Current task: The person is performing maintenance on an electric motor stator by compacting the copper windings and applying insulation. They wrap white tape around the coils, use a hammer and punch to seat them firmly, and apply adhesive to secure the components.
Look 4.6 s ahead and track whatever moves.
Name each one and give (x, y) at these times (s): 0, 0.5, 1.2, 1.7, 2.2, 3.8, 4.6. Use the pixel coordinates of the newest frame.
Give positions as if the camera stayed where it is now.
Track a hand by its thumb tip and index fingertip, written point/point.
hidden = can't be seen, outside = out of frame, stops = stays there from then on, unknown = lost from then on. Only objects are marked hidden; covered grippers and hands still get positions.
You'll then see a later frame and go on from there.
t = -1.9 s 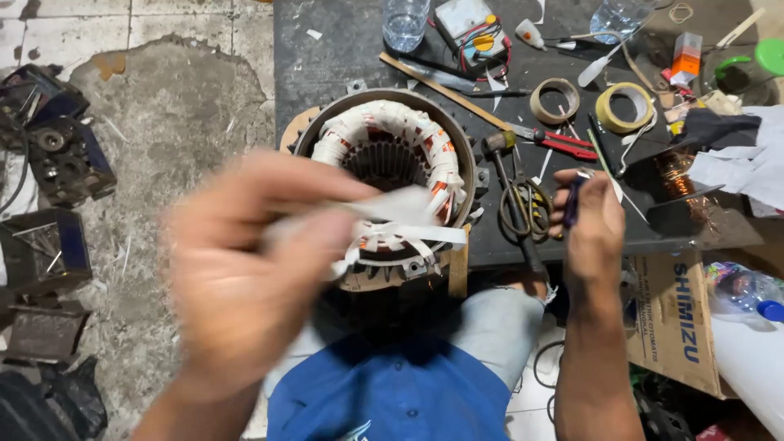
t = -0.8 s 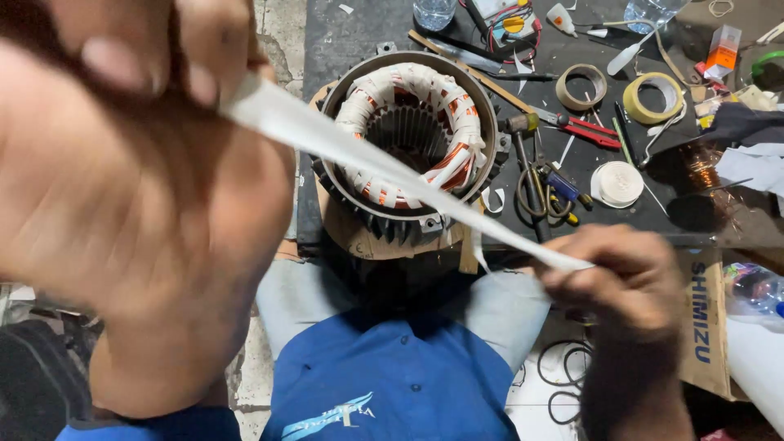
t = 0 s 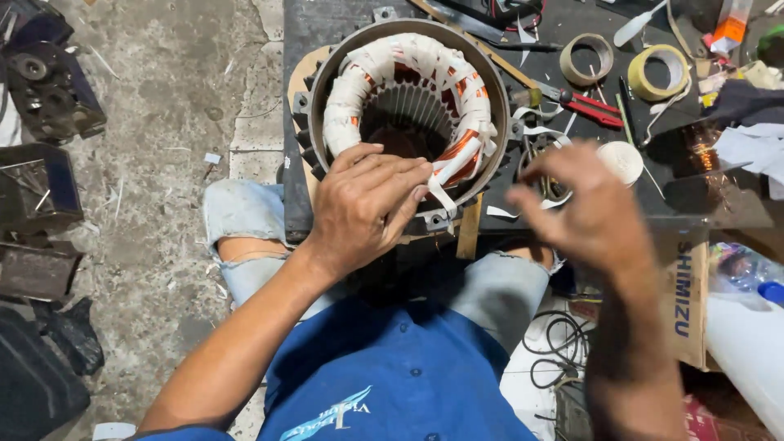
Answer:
white lacing tape: (442, 198) (473, 230) (488, 246) (495, 176) (472, 142) (497, 313) (513, 208)
copper wire lacing needle: hidden hidden (552, 298) (547, 197) (475, 221) hidden hidden
left hand: (427, 188)/(433, 171) (416, 190)/(430, 177) (423, 187)/(424, 185) (403, 174)/(405, 168) (399, 169)/(400, 160) (449, 239)/(442, 226) (425, 205)/(419, 191)
right hand: (515, 190)/(530, 174) (499, 281)/(493, 277) (611, 355)/(561, 289) (577, 195)/(564, 184) (531, 148)/(515, 149) (696, 283)/(687, 280) (567, 189)/(566, 183)

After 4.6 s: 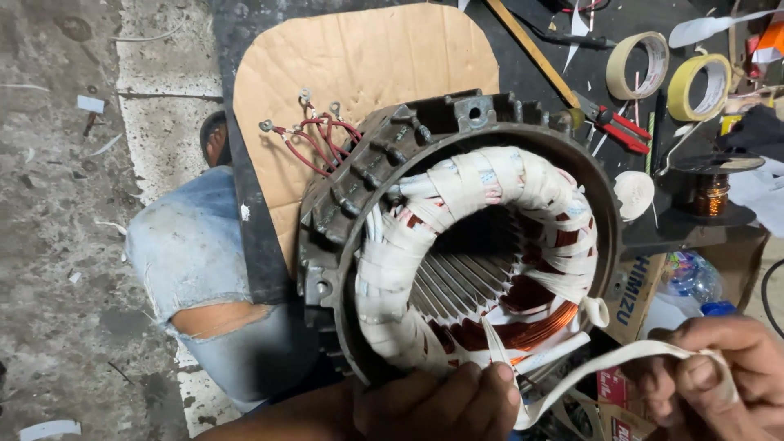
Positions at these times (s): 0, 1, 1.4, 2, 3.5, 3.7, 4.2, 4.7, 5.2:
white lacing tape: (606, 361) (539, 429) (543, 391) outside outside outside (683, 414) (641, 383) (628, 394)
copper wire lacing needle: hidden hidden hidden (658, 412) outside outside (690, 426) (613, 390) (585, 427)
left hand: (516, 389)/(515, 383) (517, 433)/(532, 428) (504, 411)/(520, 415) (523, 431)/(533, 426) outside/(554, 418) (539, 420)/(548, 404) (544, 438)/(558, 437) outside/(557, 435) (539, 437)/(560, 434)
right hand: (687, 362)/(677, 337) (521, 326)/(518, 311) (780, 227)/outside (677, 420)/(676, 390) outside outside (747, 438)/(723, 418) (672, 380)/(642, 368) (626, 418)/(619, 395)

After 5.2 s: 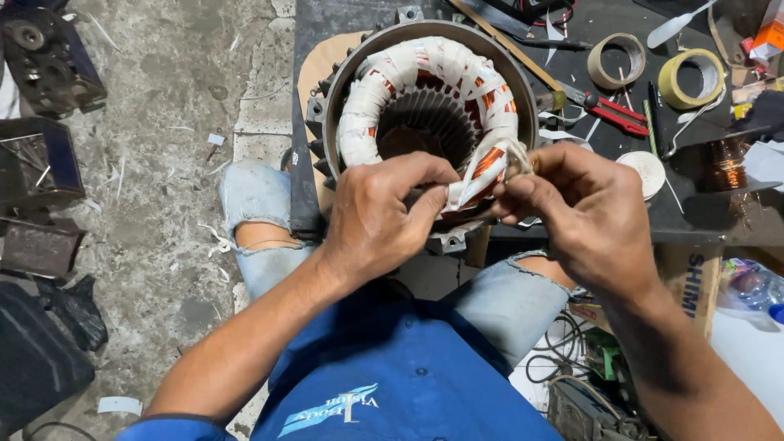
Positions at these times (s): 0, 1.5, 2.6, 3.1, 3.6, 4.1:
white lacing tape: (496, 149) (526, 210) (486, 139) (456, 188) stops
left hand: (437, 189)/(449, 181) (445, 206)/(442, 198) (433, 164)/(440, 153) (430, 177)/(431, 172) (418, 155)/(417, 149) (432, 174)/(437, 165)
right hand: (512, 188)/(508, 177) (599, 245)/(599, 242) (513, 196)/(508, 185) (461, 224)/(449, 205) (486, 242)/(482, 220) (449, 150)/(457, 153)

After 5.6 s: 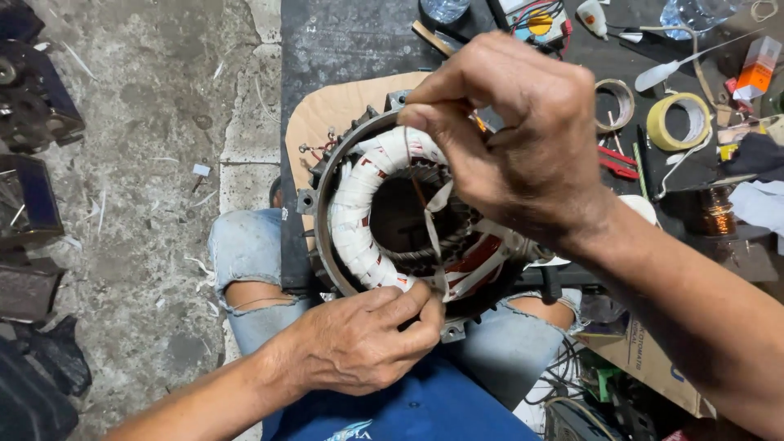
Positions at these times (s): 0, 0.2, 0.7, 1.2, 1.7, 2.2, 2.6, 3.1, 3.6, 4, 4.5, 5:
long white tape offcut: (561, 187) (561, 187) (561, 187) (561, 187) (561, 187) (561, 187) (570, 155) (591, 85) (550, 158) stops
white lacing tape: (434, 233) (432, 236) (446, 276) (449, 231) (436, 218) (424, 215) (425, 211) (425, 214) (427, 220) (428, 216) (437, 213) (427, 213)
copper wire lacing needle: (416, 186) (419, 176) (457, 231) (372, 211) (349, 242) (350, 234) (358, 234) (361, 236) (365, 238) (372, 230) (423, 188) (436, 191)
yellow-faced mallet: (548, 263) (548, 263) (548, 263) (548, 263) (548, 263) (548, 263) (548, 263) (548, 263) (559, 212) (574, 278) (657, 363) (543, 376)
purple-handled screwdriver: (571, 224) (571, 224) (571, 224) (571, 224) (571, 224) (613, 163) (621, 166) stops
dark metal scissors: (552, 232) (552, 232) (552, 232) (552, 232) (552, 232) (578, 181) stops
left hand: (420, 335)/(433, 313) (417, 336)/(429, 315) (452, 262)/(420, 280) (451, 255)/(445, 288) (438, 247)/(412, 270) (427, 224)/(382, 238) (424, 224)/(379, 236) (426, 224)/(377, 239) (435, 230)/(378, 242) (431, 227)/(378, 241) (427, 231)/(395, 256) (423, 225)/(393, 247)
right hand: (415, 110)/(430, 114) (427, 125)/(442, 134) (480, 220)/(488, 235) (640, 229)/(663, 194) (541, 263)/(565, 266) (564, 226)/(575, 236) (528, 188)/(539, 174) (633, 136)/(663, 96) (566, 227)/(570, 227) (583, 279)/(563, 292) (655, 375)/(667, 344) (599, 392)/(598, 355)

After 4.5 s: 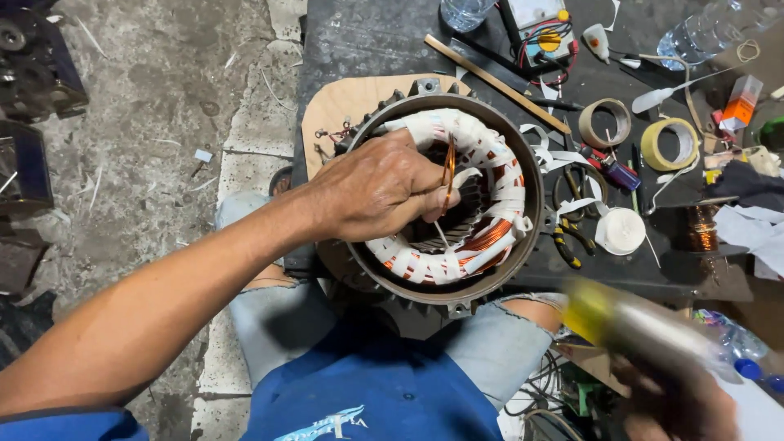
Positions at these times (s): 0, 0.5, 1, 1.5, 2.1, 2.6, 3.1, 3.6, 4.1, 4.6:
white lacing tape: (461, 181) (452, 180) (453, 168) (455, 167) (460, 171) (514, 305) (500, 307) (493, 306) (494, 297) (489, 309)
copper wire lacing needle: (450, 157) (463, 159) (464, 131) (460, 132) (472, 134) (537, 379) (518, 373) hidden hidden hidden
yellow-faced mallet: (649, 343) (544, 350) (609, 312) (640, 360) (521, 290) (616, 181) (631, 178) (523, 279) (581, 138) (485, 200)
left hand: (451, 197)/(416, 221) (449, 189)/(414, 214) (446, 183)/(411, 213) (447, 183)/(402, 208) (450, 187)/(409, 210) (514, 300)/(496, 300) (520, 321)/(500, 324) (521, 318)/(501, 332) (516, 316)/(505, 332) (511, 330)/(502, 342)
right hand: (641, 365)/(653, 336) (590, 377)/(591, 341) (613, 388)/(605, 315) (609, 374)/(627, 321) (582, 361)/(572, 293) (695, 301)/(685, 225) (750, 324)/(711, 299) (661, 321)/(620, 290) (612, 312)/(571, 251) (596, 303)/(557, 240)

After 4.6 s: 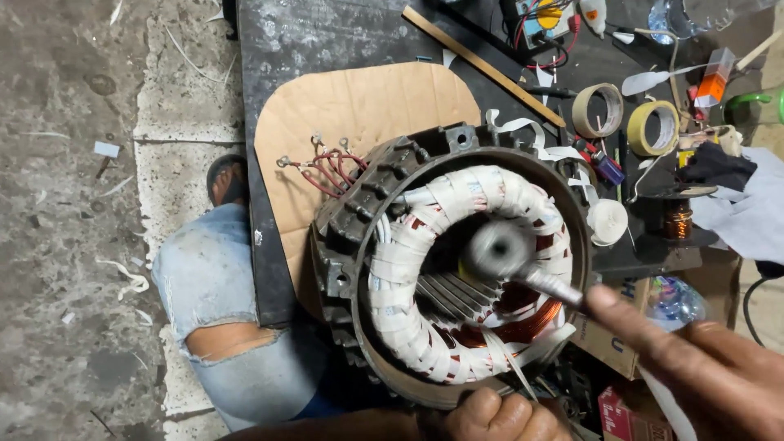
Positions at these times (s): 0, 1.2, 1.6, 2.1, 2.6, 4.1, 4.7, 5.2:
white lacing tape: (521, 374) (565, 415) (556, 410) (582, 432) (620, 405) (617, 391) (598, 367) (593, 372)
copper wire lacing needle: hidden outside outside outside outside (603, 390) (587, 384) (578, 386)
yellow-faced mallet: (527, 269) (555, 331) (591, 348) (682, 285) (527, 235) (634, 366) stops
left hand: (553, 407)/(540, 414) (546, 399)/(550, 393) (540, 389)/(545, 388) (563, 425)/(562, 417) (627, 411)/(591, 427) (597, 404)/(606, 391) (587, 402)/(604, 397) (574, 397)/(595, 405)
right hand: (644, 372)/(602, 302) (655, 417)/(623, 371) (630, 411)/(624, 375) (664, 370)/(697, 331) (537, 269)/(542, 244) (584, 386)/(605, 380) (569, 373)/(593, 375) (568, 371)/(586, 373)

